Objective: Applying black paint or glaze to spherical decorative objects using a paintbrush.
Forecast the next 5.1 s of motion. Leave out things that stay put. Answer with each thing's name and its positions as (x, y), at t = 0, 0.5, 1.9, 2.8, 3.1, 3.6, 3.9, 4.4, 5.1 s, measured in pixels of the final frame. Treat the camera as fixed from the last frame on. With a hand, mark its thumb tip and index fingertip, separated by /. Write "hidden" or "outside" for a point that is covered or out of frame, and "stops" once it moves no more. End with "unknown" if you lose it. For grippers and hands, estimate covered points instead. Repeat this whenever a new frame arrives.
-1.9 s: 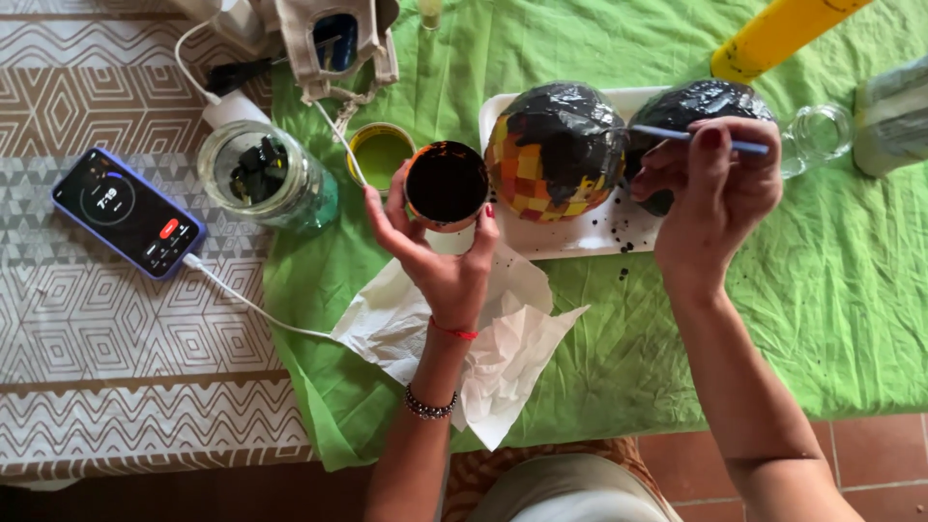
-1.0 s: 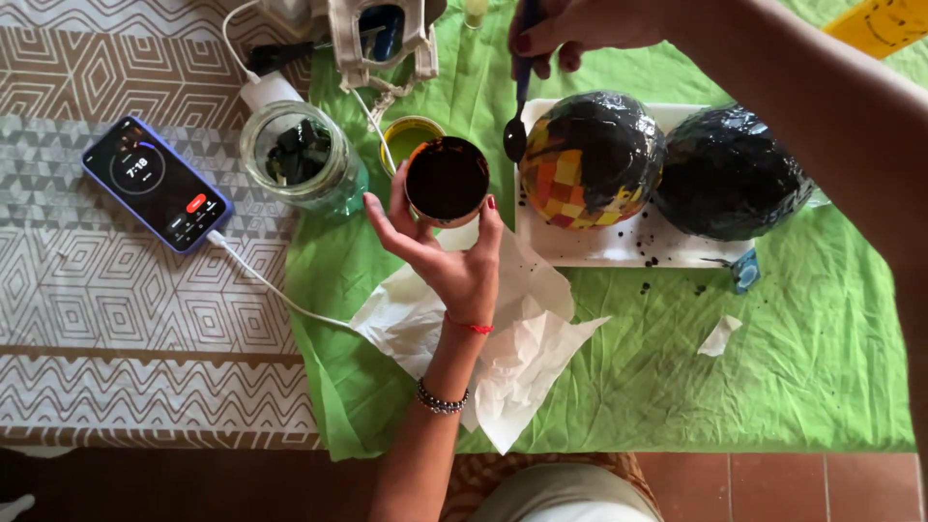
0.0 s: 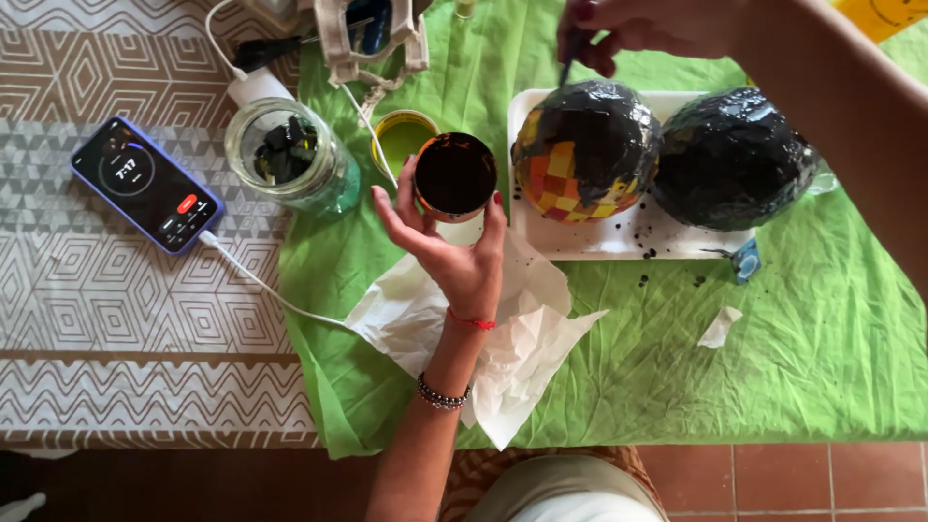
orange cup of black paint: (455, 177) (462, 179) (506, 193) (495, 188) stops
blue-handled spoon: (566, 70) (617, 77) (690, 150) (710, 190) (662, 209) (698, 224) (650, 236) (696, 203) (673, 225)
left hand: (494, 199)/(379, 187) (502, 203)/(387, 189) (537, 225)/(421, 189) (527, 223)/(418, 191) stops
right hand: (587, 22)/(570, 38) (647, 39)/(618, 58) (716, 146)/(739, 134) (750, 195)/(778, 187) (691, 220)/(719, 208) (734, 233)/(769, 219) (692, 234)/(703, 224) (751, 208)/(763, 197) (716, 224)/(722, 212)

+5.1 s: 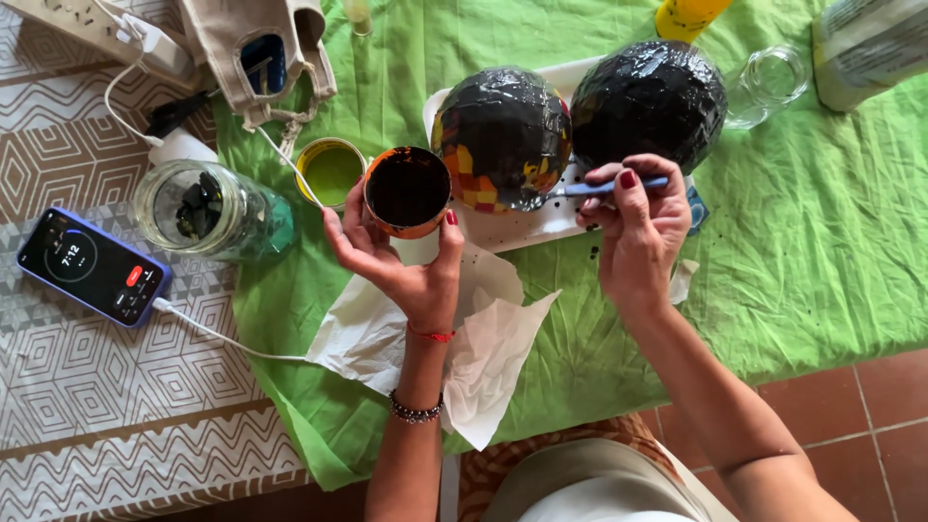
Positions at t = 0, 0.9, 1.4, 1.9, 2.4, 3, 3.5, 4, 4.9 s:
blue-handled spoon: (592, 188) (597, 192) (575, 179) (552, 185) (541, 205) (542, 207) (546, 222) (540, 216) (548, 215)
left hand: (448, 217)/(327, 209) (443, 218)/(321, 211) (443, 208)/(313, 216) (441, 207)/(308, 214) (442, 207)/(311, 212) (442, 207)/(311, 212) (443, 207)/(312, 212) (444, 209)/(313, 214) (444, 211)/(317, 218)
right hand: (629, 178)/(636, 164) (640, 193)/(652, 178) (600, 190)/(616, 185) (584, 187)/(600, 174) (564, 214)/(576, 209) (564, 217)/(574, 209) (584, 220)/(593, 211) (584, 212)/(583, 213) (590, 212)/(591, 219)

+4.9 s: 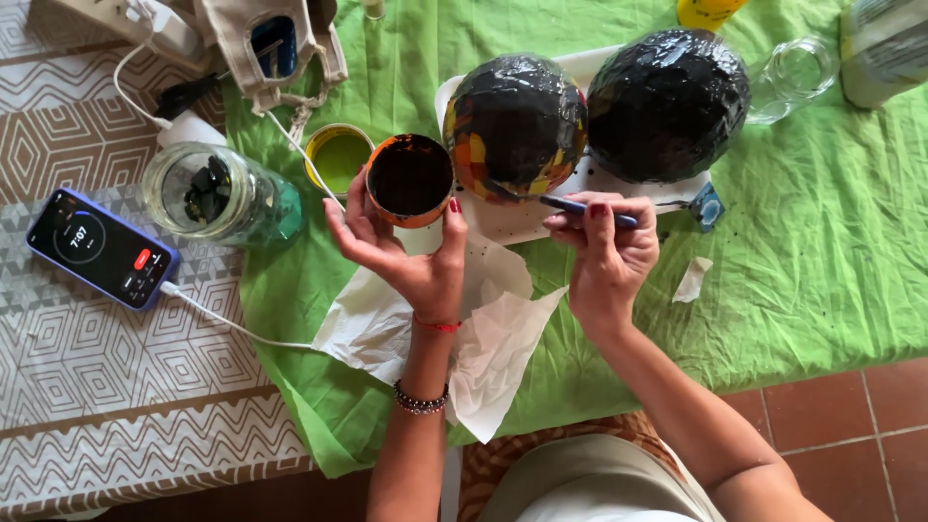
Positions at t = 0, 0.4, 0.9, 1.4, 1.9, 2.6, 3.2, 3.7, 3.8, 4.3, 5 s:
blue-handled spoon: (563, 204) (609, 197) (566, 206) (599, 199) (585, 204) (622, 192) (620, 191) (624, 185) (628, 184) (626, 184) (615, 180)
right hand: (607, 203)/(607, 209) (664, 199)/(662, 206) (613, 202)/(612, 206) (647, 204)/(647, 209) (640, 200)/(635, 204) (674, 196)/(663, 196) (680, 205)/(666, 203) (683, 201)/(670, 198) (691, 202)/(676, 200) (688, 199)/(675, 194) (679, 178)/(672, 165)

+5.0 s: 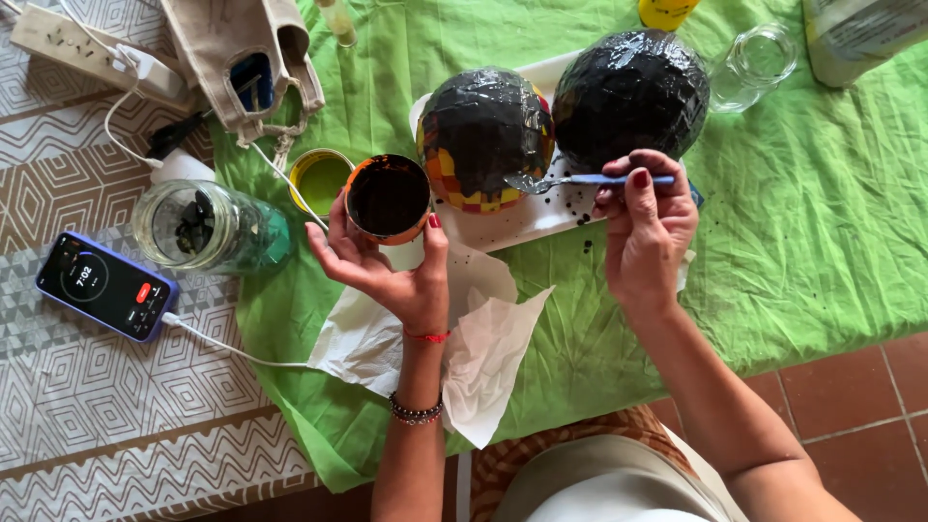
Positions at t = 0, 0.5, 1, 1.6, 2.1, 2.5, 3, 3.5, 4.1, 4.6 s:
orange cup of black paint: (387, 199) (387, 199) (386, 200) (384, 201) (410, 211) (397, 213) (395, 212) (397, 209) (372, 210) (321, 222)
blue-handled spoon: (587, 180) (594, 177) (599, 183) (600, 201) (474, 216) (457, 193) (485, 185) (534, 128) (555, 122) (447, 229)
left hand: (433, 216)/(308, 230) (434, 214)/(308, 230) (432, 215)/(307, 230) (433, 215)/(307, 232) (452, 222)/(329, 241) (447, 218)/(322, 239) (445, 217)/(318, 239) (447, 215)/(319, 233) (432, 211)/(300, 236) (389, 214)/(258, 262)
right hand: (647, 172)/(641, 160) (652, 176)/(648, 162) (653, 192)/(652, 180) (654, 207)/(652, 192) (498, 225)/(504, 202) (488, 187)/(471, 157) (528, 154)/(523, 118) (597, 107)/(600, 86) (616, 110)/(609, 113) (458, 254)/(452, 252)

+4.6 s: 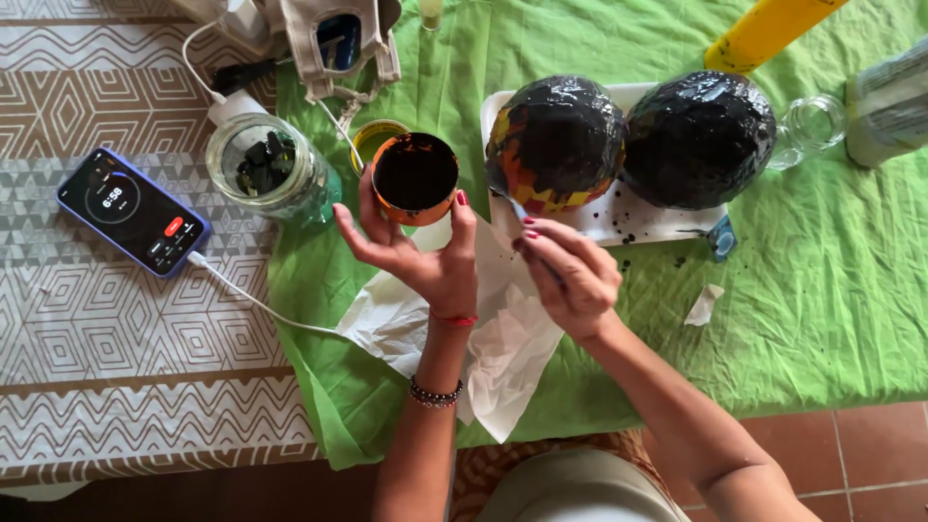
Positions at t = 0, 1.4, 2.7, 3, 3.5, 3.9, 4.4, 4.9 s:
orange cup of black paint: (415, 178) (433, 260) (438, 277) stops
blue-handled spoon: (522, 216) (589, 213) (584, 263) (592, 263) (606, 257) (621, 260) (553, 242) (582, 165)
left hand: (464, 190)/(333, 206) (467, 282)/(365, 243) (474, 49)/(457, 30) (462, 53)/(460, 52) (467, 87)/(426, 74) (480, 120)/(420, 104) (406, 192)/(365, 126) (393, 280)/(314, 230)
right hand: (525, 242)/(523, 239) (605, 237)/(609, 217) (595, 291)/(598, 277) (605, 292)/(608, 278) (622, 285)/(625, 271) (637, 279)/(642, 268) (563, 260)/(567, 253) (625, 148)/(638, 134)

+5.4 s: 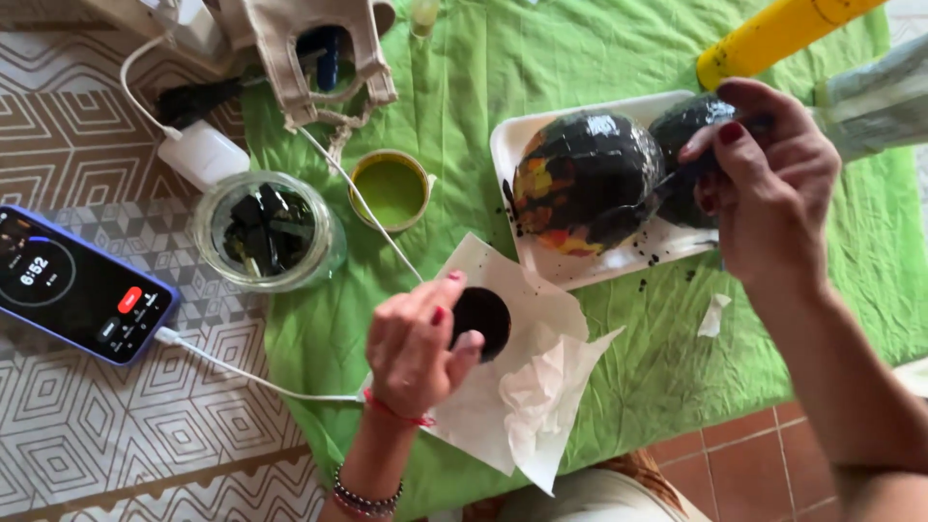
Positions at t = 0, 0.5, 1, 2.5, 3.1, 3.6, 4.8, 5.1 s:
blue-handled spoon: (689, 168) (650, 104) (665, 105) (661, 70) (637, 79) (712, 97) (611, 92) (611, 86)
left hand: (480, 327)/(450, 293) (464, 345)/(419, 308) (515, 330)/(457, 300) (663, 328)/(593, 277) (658, 325)/(588, 282) (643, 320)/(577, 276) (636, 325)/(564, 275) (634, 320)/(564, 273)
right hand: (726, 134)/(731, 86) (672, 60)/(667, 14) (686, 66)/(667, 36) (676, 15)/(667, 1) (654, 21)/(641, 7) (738, 8)/(696, 22) (607, 23)/(603, 46) (603, 22)/(597, 37)

